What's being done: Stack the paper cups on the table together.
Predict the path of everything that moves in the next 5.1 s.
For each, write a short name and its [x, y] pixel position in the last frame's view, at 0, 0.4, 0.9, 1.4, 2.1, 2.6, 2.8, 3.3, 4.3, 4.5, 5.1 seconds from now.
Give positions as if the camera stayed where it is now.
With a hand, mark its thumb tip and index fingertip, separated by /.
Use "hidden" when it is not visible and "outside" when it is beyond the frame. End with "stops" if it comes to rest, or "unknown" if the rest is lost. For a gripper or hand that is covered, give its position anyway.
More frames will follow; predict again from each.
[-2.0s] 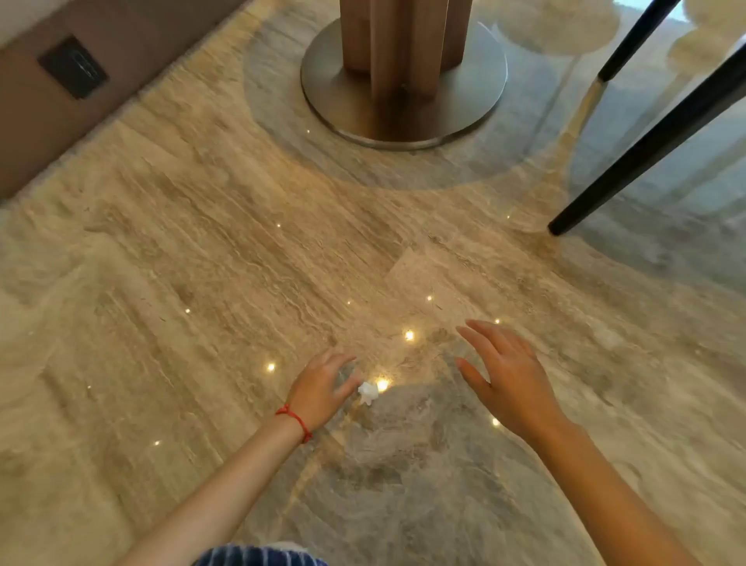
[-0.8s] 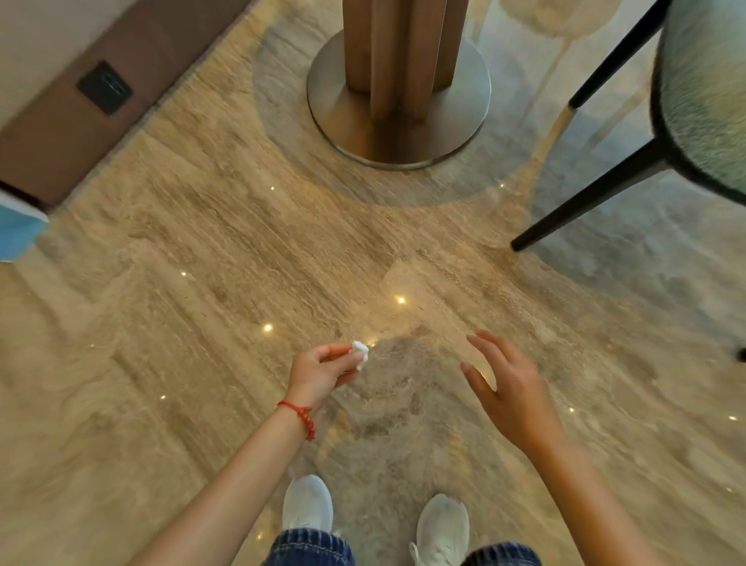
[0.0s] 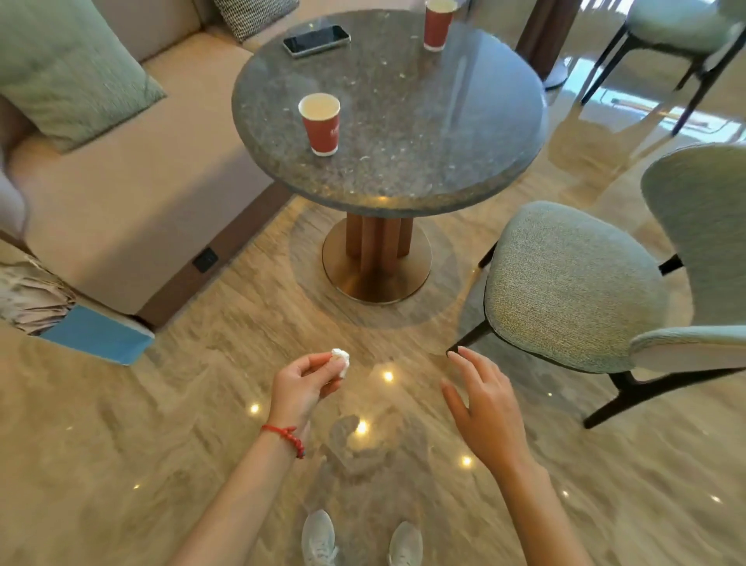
crumpled white paper: [340, 361] [298, 350] [232, 286] [258, 160] [264, 138] [275, 130] [290, 126] [351, 140] [676, 529] outside outside
red paper cup: [321, 124] [321, 124] [321, 124] [321, 124] [323, 124] [318, 115] [331, 123] [415, 173] outside outside outside
left hand: [343, 361]/[339, 357] [304, 347]/[301, 342] [240, 281]/[236, 280] [262, 158]/[258, 159] [266, 136]/[265, 136] [276, 130]/[275, 127] [291, 126]/[290, 122] [353, 142]/[354, 138] [684, 536]/[675, 528] outside outside
right hand: [442, 385]/[451, 358] [432, 366]/[443, 332] [354, 299]/[370, 270] [349, 158]/[360, 142] [305, 144]/[346, 120] [302, 136]/[327, 113] [315, 140]/[339, 122] [392, 188]/[425, 174] outside outside outside

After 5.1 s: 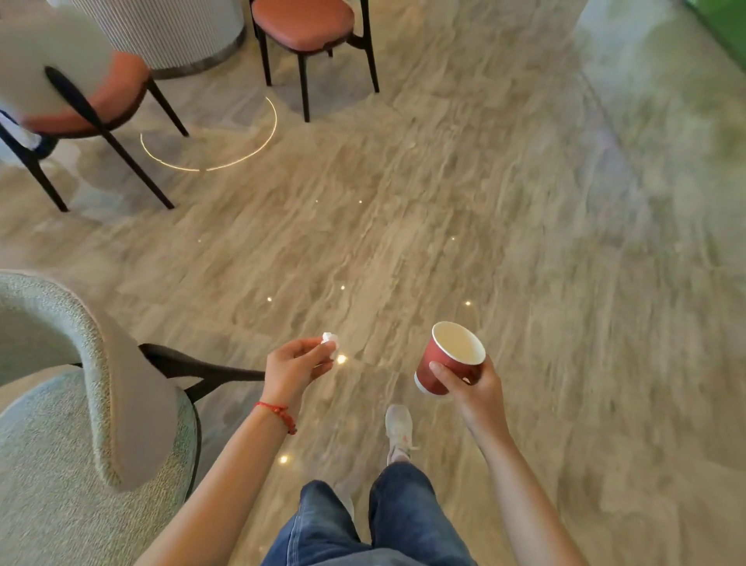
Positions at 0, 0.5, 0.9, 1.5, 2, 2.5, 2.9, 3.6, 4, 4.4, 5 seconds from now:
crumpled white paper: [329, 342] [343, 207] [291, 138] [202, 103] [114, 105] outside outside outside outside outside outside
red paper cup: [450, 358] [447, 180] [359, 97] [245, 46] [136, 37] outside outside outside outside outside outside
left hand: [331, 342]/[330, 343] [345, 206]/[344, 209] [292, 137]/[291, 139] [203, 103]/[202, 103] [114, 103]/[112, 104] outside outside outside outside outside outside
right hand: [430, 367]/[450, 342] [428, 211]/[446, 195] [355, 131]/[368, 122] [252, 85]/[253, 73] [156, 80]/[144, 66] [7, 77]/outside outside outside outside outside outside

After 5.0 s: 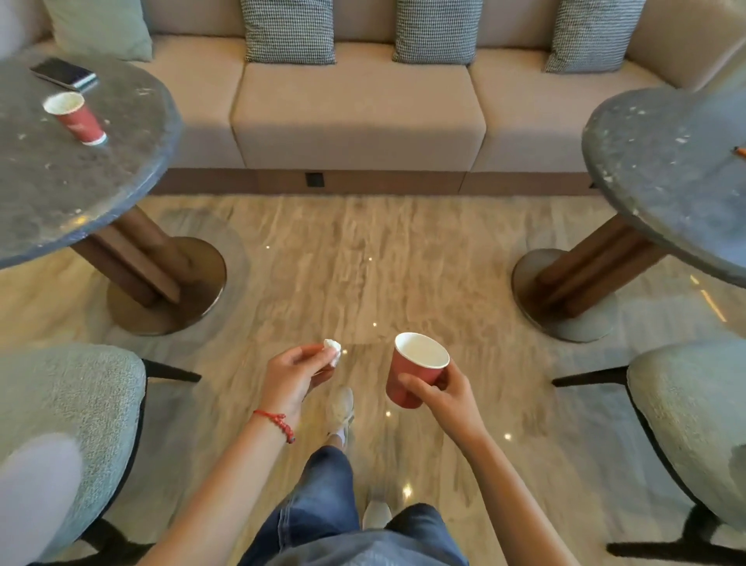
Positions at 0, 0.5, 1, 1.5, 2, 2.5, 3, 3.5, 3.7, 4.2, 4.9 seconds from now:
crumpled white paper: [333, 350] [295, 203] [298, 139] [283, 100] [209, 106] [133, 124] [69, 123] [51, 133] [56, 140] [52, 142] [39, 162]
red paper cup: [416, 369] [373, 206] [359, 133] [332, 83] [243, 73] [157, 82] [64, 69] [40, 89] [49, 99] [70, 118] [28, 120]
red paper cup: [76, 118] [76, 118] [76, 118] [76, 118] [76, 118] [76, 118] [76, 118] [76, 118] [76, 118] [75, 119] [41, 122]
left hand: [336, 348]/[335, 349] [297, 201]/[297, 204] [299, 139]/[300, 138] [283, 103]/[284, 95] [208, 103]/[207, 108] [133, 123]/[131, 124] [67, 121]/[64, 123] [49, 134]/[44, 130] [54, 140]/[52, 141] [53, 144]/[46, 140] [37, 160]/[36, 165]
right hand: [401, 377]/[418, 351] [361, 210]/[373, 200] [350, 134]/[358, 129] [325, 86]/[329, 77] [239, 79]/[236, 65] [158, 91]/[146, 75] [70, 79]/[51, 61] [53, 101]/[27, 84] [63, 111]/[36, 93] [92, 135]/[54, 110] [53, 131]/[16, 119]

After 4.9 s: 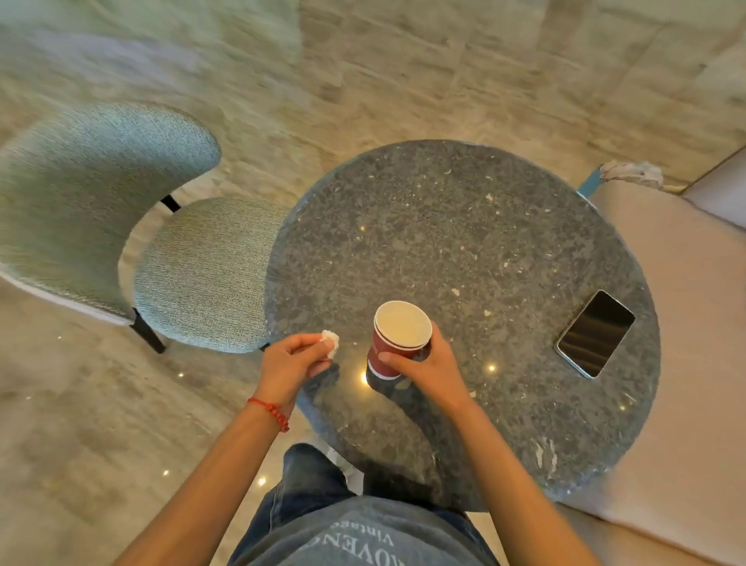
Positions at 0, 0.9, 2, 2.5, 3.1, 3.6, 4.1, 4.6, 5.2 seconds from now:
crumpled white paper: [330, 342] outside outside hidden hidden hidden hidden hidden hidden
red paper cup: [401, 333] [203, 561] outside hidden hidden hidden hidden outside hidden
red paper cup: [396, 347] [221, 562] outside outside outside hidden outside outside hidden
left hand: [329, 342]/[330, 338] outside unknown
right hand: [379, 359]/[402, 320] outside/[189, 549] outside unknown

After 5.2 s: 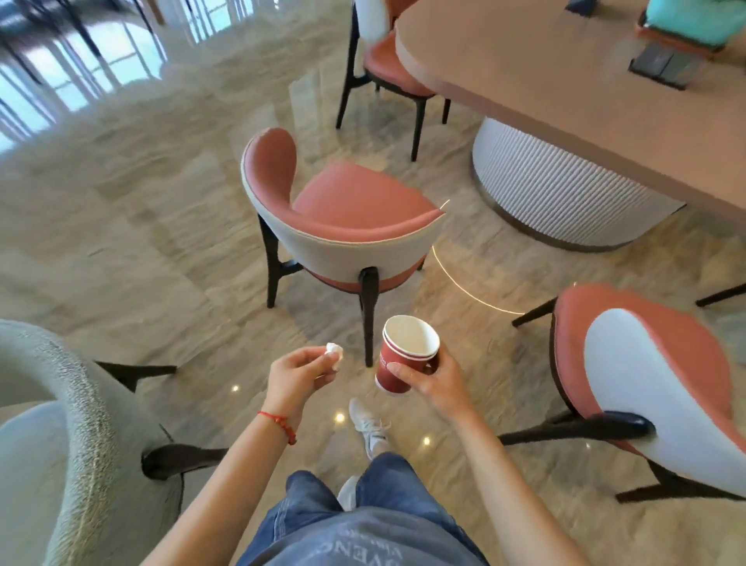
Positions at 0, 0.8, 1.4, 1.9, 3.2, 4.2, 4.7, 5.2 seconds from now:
crumpled white paper: [335, 354] [175, 245] [34, 178] outside outside outside outside outside
red paper cup: [408, 348] [230, 212] [103, 143] outside outside outside outside outside
red paper cup: [404, 362] [234, 223] [107, 152] [5, 91] outside outside outside outside
left hand: [334, 351]/[334, 351] [178, 242]/[176, 241] [38, 177]/[35, 174] outside outside outside outside outside
right hand: [387, 369]/[408, 334] [226, 234]/[223, 209] [101, 162]/[97, 136] [1, 100]/outside outside outside outside outside

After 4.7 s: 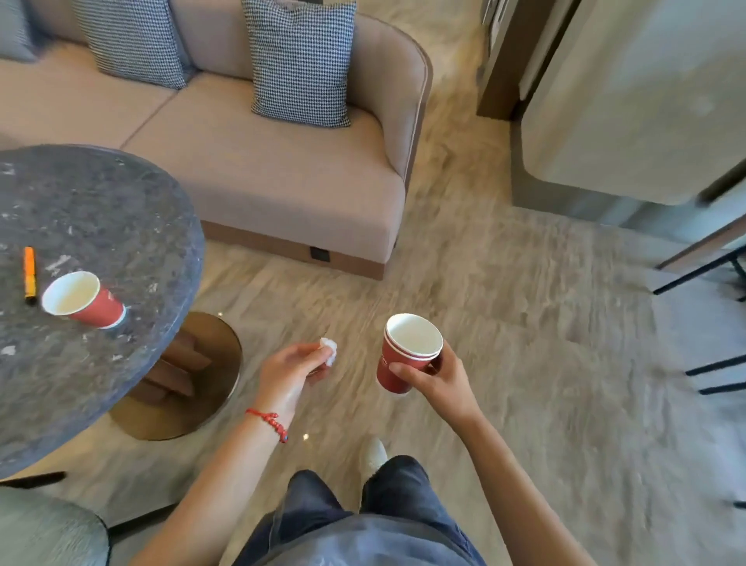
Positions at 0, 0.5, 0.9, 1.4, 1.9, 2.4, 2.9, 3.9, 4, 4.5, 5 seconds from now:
crumpled white paper: [329, 350] [274, 288] [166, 301] [80, 335] [52, 355] [49, 367] [49, 370] [249, 269] [280, 260] [476, 246] [619, 260]
red paper cup: [410, 348] [341, 268] [221, 256] [102, 253] [28, 263] [79, 296] [80, 290] [321, 243] [353, 240] [543, 260] [683, 303]
red paper cup: [406, 362] [341, 281] [225, 268] [109, 264] [42, 269] [84, 299] [89, 296] [320, 253] [350, 250] [537, 267] [673, 306]
red paper cup: [84, 300] [84, 300] [84, 300] [84, 300] [84, 300] [94, 303] [102, 305] [320, 264] [349, 261] [529, 275] [659, 310]
left hand: [331, 348]/[331, 354] [274, 284]/[277, 284] [168, 299]/[166, 296] [81, 333]/[77, 331] [51, 354]/[48, 352] [49, 367]/[44, 365] [49, 368]/[43, 367] [252, 268]/[251, 267] [283, 260]/[282, 259] [478, 247]/[478, 247] [623, 261]/[623, 260]
right hand: [391, 368]/[409, 334] [327, 286]/[336, 260] [214, 279]/[215, 249] [108, 279]/[89, 243] [38, 293]/[15, 252] [98, 325]/[68, 289] [86, 313]/[69, 287] [308, 260]/[318, 241] [338, 255]/[349, 239] [522, 269]/[540, 257] [652, 302]/[682, 297]

